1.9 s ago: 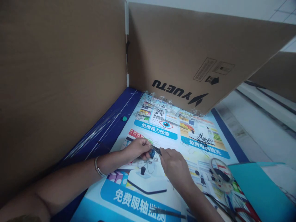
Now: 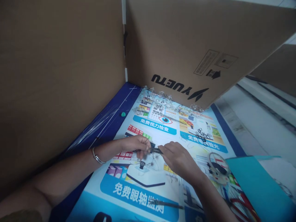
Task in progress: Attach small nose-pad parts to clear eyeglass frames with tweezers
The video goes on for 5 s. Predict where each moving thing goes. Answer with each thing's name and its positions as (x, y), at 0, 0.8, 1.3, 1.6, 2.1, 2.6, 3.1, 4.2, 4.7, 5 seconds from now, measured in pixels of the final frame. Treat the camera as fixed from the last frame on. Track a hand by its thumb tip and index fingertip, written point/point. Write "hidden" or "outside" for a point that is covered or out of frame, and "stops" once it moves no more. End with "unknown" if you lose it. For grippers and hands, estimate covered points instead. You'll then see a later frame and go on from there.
dark tweezer-like pliers: (158, 150) (158, 149) (158, 149) (158, 148) (156, 147) (158, 148) (164, 146) (163, 145) stops
thin clear eyeglass frame: (149, 158) (149, 157) (149, 157) (149, 156) (147, 155) (148, 155) (149, 156) (152, 151) (152, 153) (151, 154)
left hand: (152, 150)/(149, 152) (152, 149)/(150, 151) (151, 148)/(150, 151) (153, 148)/(149, 149) (151, 147)/(148, 148) (151, 146)/(149, 148) (151, 146)/(150, 149) (151, 138)/(148, 142) (153, 141)/(152, 138) (153, 145)/(154, 141)
right hand: (164, 154)/(160, 151) (165, 153)/(159, 149) (162, 153)/(159, 150) (163, 151)/(159, 148) (162, 152)/(157, 145) (163, 152)/(159, 146) (168, 149)/(164, 145) (168, 148)/(165, 146) (166, 148)/(164, 146) (166, 149)/(164, 148)

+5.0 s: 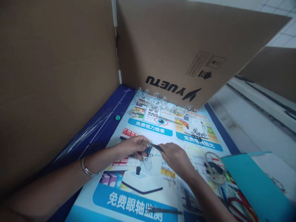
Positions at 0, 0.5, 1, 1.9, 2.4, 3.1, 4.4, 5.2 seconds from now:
dark tweezer-like pliers: (158, 148) (156, 150) (155, 150) (156, 152) (155, 152) (155, 153) (157, 153) (156, 155)
thin clear eyeglass frame: (147, 158) (142, 159) (141, 160) (141, 162) (141, 162) (141, 161) (142, 161) (139, 162)
left hand: (149, 149)/(149, 144) (149, 145)/(146, 148) (149, 144)/(148, 149) (147, 143)/(147, 149) (146, 143)/(146, 148) (147, 145)/(148, 149) stops
right hand: (162, 152)/(160, 150) (160, 154)/(157, 151) (159, 154)/(156, 151) (158, 156)/(154, 153) (157, 155)/(153, 153) (157, 156)/(153, 152) (158, 156)/(154, 153) (157, 157)/(151, 153)

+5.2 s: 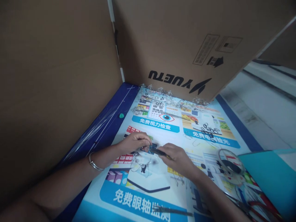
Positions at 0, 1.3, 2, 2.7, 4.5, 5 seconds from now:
dark tweezer-like pliers: (160, 152) (160, 156) (160, 156) (160, 156) hidden (188, 172)
thin clear eyeglass frame: (142, 160) (143, 163) (143, 164) (143, 164) (146, 158) (146, 153)
left hand: (150, 143)/(150, 147) (151, 147)/(150, 152) (152, 148)/(151, 153) (153, 148)/(150, 154) (152, 143)/(151, 146) (149, 136)/(148, 139)
right hand: (162, 155)/(156, 151) (162, 158)/(155, 154) (162, 159)/(155, 155) (162, 159)/(155, 154) outside/(115, 209) (195, 177)/(196, 178)

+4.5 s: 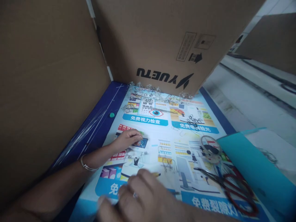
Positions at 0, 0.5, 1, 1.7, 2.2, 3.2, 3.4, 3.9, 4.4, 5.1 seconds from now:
dark tweezer-like pliers: hidden (175, 158) (175, 160) (168, 149) (152, 135) (153, 135) (150, 135) (150, 132) (152, 136) (149, 139)
left hand: (142, 137)/(141, 141) (139, 131)/(138, 134) (139, 131)/(138, 134) (138, 131)/(138, 134) (139, 130)/(139, 134) (139, 132)/(139, 138) (139, 134)/(139, 139) (140, 133)/(139, 138) (137, 130)/(137, 135) (139, 133)/(140, 137)
right hand: (115, 212)/(106, 196) (181, 162)/(181, 162) (179, 162)/(180, 163) (173, 152)/(173, 154) (154, 137)/(154, 136) (153, 138)/(152, 136) (150, 138)/(148, 137) (150, 135)/(149, 135) (152, 139)/(151, 135) (150, 141)/(148, 136)

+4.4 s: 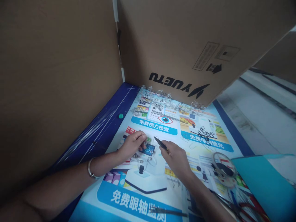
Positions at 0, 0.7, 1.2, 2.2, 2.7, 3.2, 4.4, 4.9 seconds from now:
dark tweezer-like pliers: (161, 144) (158, 147) (159, 148) (160, 148) (159, 149) (157, 149) (158, 149) (160, 148)
thin clear eyeglass frame: (148, 155) (146, 158) (145, 157) (146, 158) (146, 162) (145, 163) (146, 153) (146, 151)
left hand: (146, 136)/(146, 141) (148, 140)/(149, 143) (146, 144)/(147, 147) (147, 146)/(147, 147) (150, 149)/(148, 150) (150, 144)/(147, 150) (151, 145)/(150, 148) (150, 142)/(149, 145)
right hand: (162, 148)/(160, 143) (159, 150)/(157, 144) (160, 151)/(158, 145) (160, 152)/(158, 146) (159, 152)/(157, 146) (156, 152)/(155, 146) (158, 151)/(156, 147) (159, 151)/(158, 146)

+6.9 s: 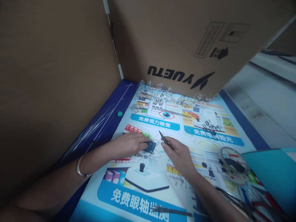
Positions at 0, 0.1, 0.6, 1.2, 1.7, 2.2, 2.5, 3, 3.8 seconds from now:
dark tweezer-like pliers: (165, 141) (165, 140) (164, 140) (163, 141) (162, 142) (162, 142) (160, 144) (159, 145) (158, 145)
thin clear eyeglass frame: (150, 147) (150, 147) (149, 148) (146, 151) (146, 149) (144, 149) (145, 152) (147, 156) (147, 158)
left hand: (143, 148)/(147, 148) (143, 149)/(146, 149) (144, 149)/(141, 152) (141, 144)/(143, 146) (144, 136)/(145, 138) (141, 139)/(136, 137) (143, 140)/(138, 141) (146, 145)/(142, 145) (147, 146)/(144, 142)

